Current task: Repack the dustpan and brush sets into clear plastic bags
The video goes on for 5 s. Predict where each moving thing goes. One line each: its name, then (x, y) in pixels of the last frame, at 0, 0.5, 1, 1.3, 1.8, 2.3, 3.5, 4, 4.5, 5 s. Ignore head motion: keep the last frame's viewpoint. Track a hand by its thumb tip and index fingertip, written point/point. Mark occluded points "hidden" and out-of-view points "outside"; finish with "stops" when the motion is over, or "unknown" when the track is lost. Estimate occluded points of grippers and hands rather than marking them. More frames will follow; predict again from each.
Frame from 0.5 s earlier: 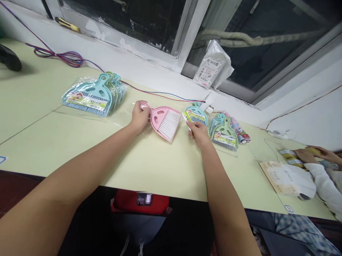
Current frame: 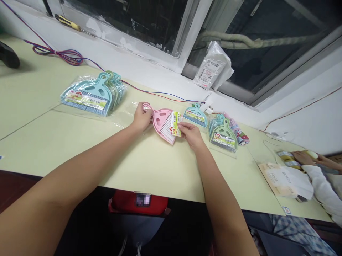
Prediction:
colorful paper label card: (176, 124) (176, 125) (172, 126) (172, 127) stops
right hand: (178, 126)/(179, 124) (179, 126)/(179, 124) (173, 129)/(175, 128) (173, 129)/(174, 128) (172, 129)/(175, 128) (173, 130)/(174, 128) (173, 131)/(174, 129) (174, 131)/(174, 129) stops

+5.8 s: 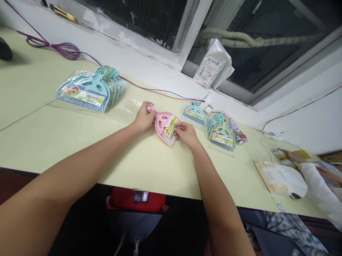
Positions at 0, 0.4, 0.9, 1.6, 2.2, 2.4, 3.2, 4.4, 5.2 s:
pink dustpan and brush set: (164, 126) (164, 126) (164, 126) (164, 126) (165, 126) (167, 124) (171, 121) (170, 125) (171, 122)
colorful paper label card: (170, 127) (171, 126) (171, 127) (171, 127) (170, 127) (172, 124) stops
clear plastic bag: (126, 112) (126, 112) (126, 112) (126, 112) (126, 112) (126, 112) (126, 112) (146, 106) (159, 108)
left hand: (155, 115)/(154, 106) (156, 115)/(154, 106) (156, 115)/(154, 107) (156, 115)/(154, 107) (155, 114)/(154, 107) (154, 113)/(152, 106) (154, 106)/(152, 101) (155, 120)/(152, 119) (168, 120)/(167, 122)
right hand: (175, 130)/(174, 127) (175, 129)/(174, 127) (174, 129)/(174, 127) (174, 129)/(175, 127) (178, 125)/(175, 125) (185, 120)/(187, 120) (177, 121)/(178, 120) (177, 125)/(178, 123) (174, 121)/(177, 119)

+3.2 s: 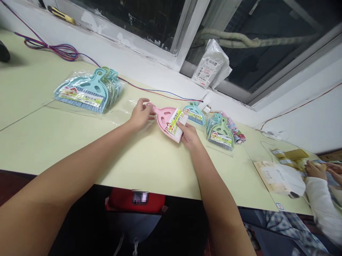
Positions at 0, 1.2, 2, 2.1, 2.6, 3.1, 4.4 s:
clear plastic bag: (123, 112) (144, 106) (157, 108) (158, 110) (159, 117) (161, 118) (166, 122)
left hand: (152, 106)/(150, 101) (153, 120)/(150, 120) (167, 121)/(165, 122) (162, 114)/(162, 114) (151, 106)/(151, 109) (150, 105)/(152, 107) (156, 108)/(160, 108)

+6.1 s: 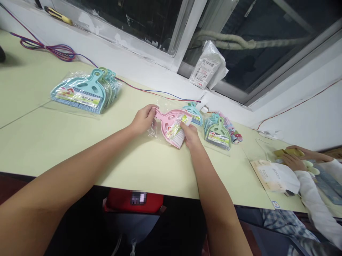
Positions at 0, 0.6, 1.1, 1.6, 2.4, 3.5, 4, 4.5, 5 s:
pink dustpan and brush set: (172, 125) (171, 129) (172, 131) (171, 131) (170, 131) (168, 131) stops
colorful paper label card: (178, 127) (175, 132) (176, 134) (175, 133) (173, 132) (170, 131) (170, 132) (170, 134) (172, 135)
clear plastic bag: (166, 123) (165, 126) (169, 129) (168, 128) (166, 129) stops
left hand: (155, 110)/(159, 110) (153, 113)/(157, 114) (157, 114)/(161, 116) (157, 115)/(160, 117) (154, 116)/(156, 117) stops
right hand: (178, 122)/(180, 122) (182, 121)/(182, 122) (181, 122)/(183, 124) (181, 121)/(182, 123) (183, 129)/(182, 125) (185, 124)/(189, 126) (173, 131)/(179, 135) (174, 133)/(177, 135) (176, 135)/(178, 136)

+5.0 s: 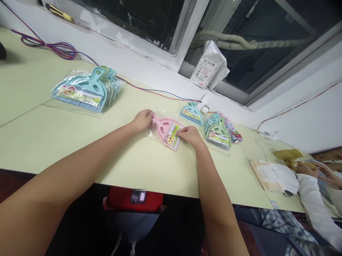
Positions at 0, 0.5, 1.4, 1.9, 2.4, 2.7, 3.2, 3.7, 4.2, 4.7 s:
pink dustpan and brush set: (167, 131) (167, 131) (167, 130) (168, 131) (168, 131) (167, 129) (169, 123) (165, 122) (163, 121) (160, 123)
colorful paper label card: (172, 134) (172, 134) (172, 133) (172, 133) (172, 133) (172, 131) (174, 125) (169, 124) (167, 122) (165, 125)
clear plastic bag: (165, 130) (165, 130) (165, 130) (165, 130) (165, 130) (165, 128) (167, 123) (166, 123) (165, 122) (162, 125)
left hand: (153, 115)/(156, 116) (152, 115)/(156, 116) (152, 115)/(156, 115) (153, 115)/(157, 116) (153, 115)/(156, 115) (152, 114)/(156, 115) (152, 113)/(155, 113) (149, 111)/(152, 111) (147, 110)/(149, 110) (147, 105)/(147, 106)
right hand: (176, 134)/(179, 136) (185, 127)/(187, 132) (181, 129)/(183, 134) (181, 129)/(184, 134) (181, 128)/(184, 135) (182, 127)/(182, 131) (189, 119)/(183, 123) (189, 122)/(186, 124) (186, 123)/(189, 125) (183, 123)/(184, 125)

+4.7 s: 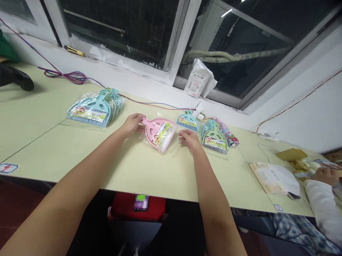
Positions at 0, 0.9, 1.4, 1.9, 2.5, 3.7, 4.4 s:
pink dustpan and brush set: (158, 133) (115, 125) (89, 120) (84, 118) (78, 116) (82, 116) (84, 116)
colorful paper label card: (162, 134) (117, 128) (89, 124) (83, 124) (76, 124) (80, 121) (83, 120)
clear plastic bag: (159, 134) (116, 128) (89, 125) (83, 123) (77, 120) (80, 119) (83, 119)
right hand: (179, 131)/(180, 132) (169, 140)/(171, 142) (170, 139)/(171, 140) stops

